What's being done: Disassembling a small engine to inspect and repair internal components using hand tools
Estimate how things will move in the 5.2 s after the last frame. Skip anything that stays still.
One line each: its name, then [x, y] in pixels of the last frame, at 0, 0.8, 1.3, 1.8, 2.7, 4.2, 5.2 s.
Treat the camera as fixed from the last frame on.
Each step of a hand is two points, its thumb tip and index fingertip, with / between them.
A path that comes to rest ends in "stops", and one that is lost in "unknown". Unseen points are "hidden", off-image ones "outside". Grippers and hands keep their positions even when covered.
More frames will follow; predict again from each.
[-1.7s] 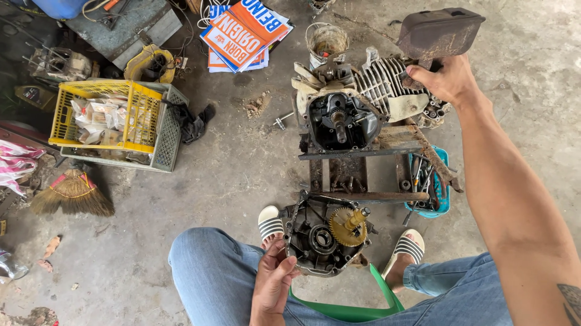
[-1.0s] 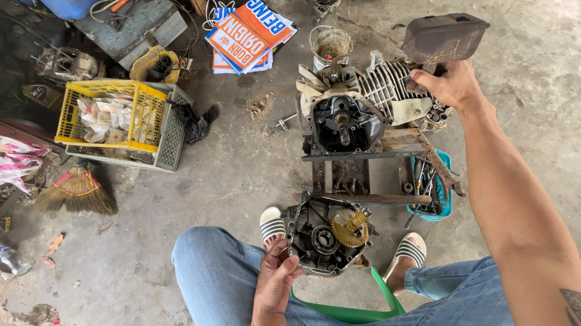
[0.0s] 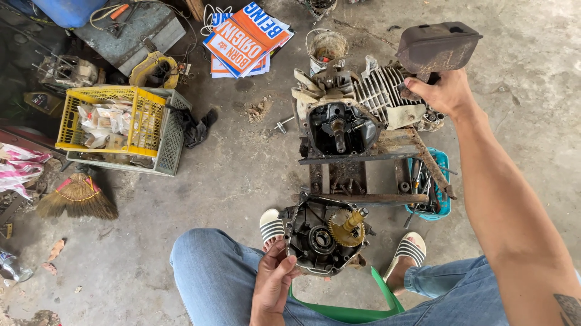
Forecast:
small engine block with rusty muffler: [375, 103] [371, 124] [371, 124] [379, 120] stops
crankcase cover with yellow camshaft gear: [324, 235] [328, 231] [327, 226] [331, 216] [344, 197] [352, 202] [337, 203]
left hand: [292, 258]/[287, 242] [293, 254]/[289, 237] [292, 249]/[289, 233] [293, 243]/[288, 226] [313, 212]/[307, 199] [323, 219]/[320, 205] [289, 193]/[299, 197]
right hand: [410, 85]/[415, 67] [435, 98]/[424, 93] [409, 142]/[414, 122] [409, 214]/[411, 195] [394, 226]/[396, 209] [350, 197]/[399, 183] [378, 260]/[394, 171]

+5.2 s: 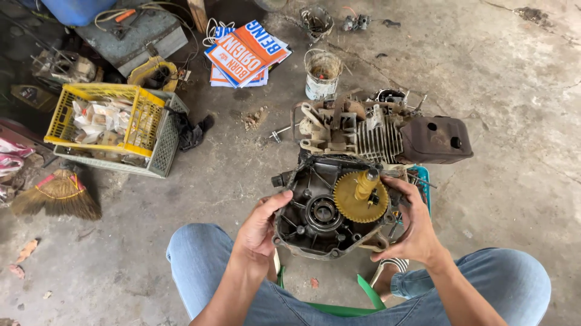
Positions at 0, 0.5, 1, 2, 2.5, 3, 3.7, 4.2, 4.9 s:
crankcase cover with yellow camshaft gear: [332, 206] [347, 182] [341, 137] [355, 185] [334, 198] [335, 212] [326, 216] [322, 210] [322, 209]
left hand: [286, 194]/[294, 199] [297, 193]/[276, 151] [290, 145]/[282, 137] [258, 177]/[307, 170] [282, 203]/[287, 188] [284, 209]/[287, 196] [279, 209]/[292, 194] [271, 205]/[293, 197] [276, 198]/[297, 193]
right hand: [369, 260]/[387, 178] [417, 214]/[386, 157] [409, 134]/[369, 152] [412, 240]/[406, 156] [385, 249]/[390, 152] [361, 239]/[371, 171] [378, 248]/[364, 168] [343, 227]/[375, 186] [370, 221]/[356, 163]

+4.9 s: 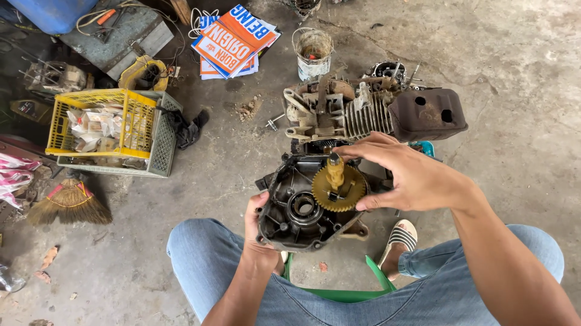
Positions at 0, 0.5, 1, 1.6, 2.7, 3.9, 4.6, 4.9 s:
crankcase cover with yellow camshaft gear: [310, 203] [309, 194] [315, 189] [318, 192] [324, 199] [324, 207] [308, 198] [304, 199]
left hand: [265, 194]/[287, 187] [266, 185]/[289, 178] [269, 178]/[290, 181] [272, 179]/[294, 185] [294, 214]/[282, 168] [282, 215]/[281, 177] [265, 215]/[276, 195] [262, 218]/[273, 197]
right hand: [359, 212]/[339, 152] [335, 204]/[348, 165] [342, 154]/[354, 161] [349, 143]/[383, 162] [348, 213]/[349, 157] [360, 205]/[376, 177] [344, 209]/[355, 177] [333, 215]/[353, 177]

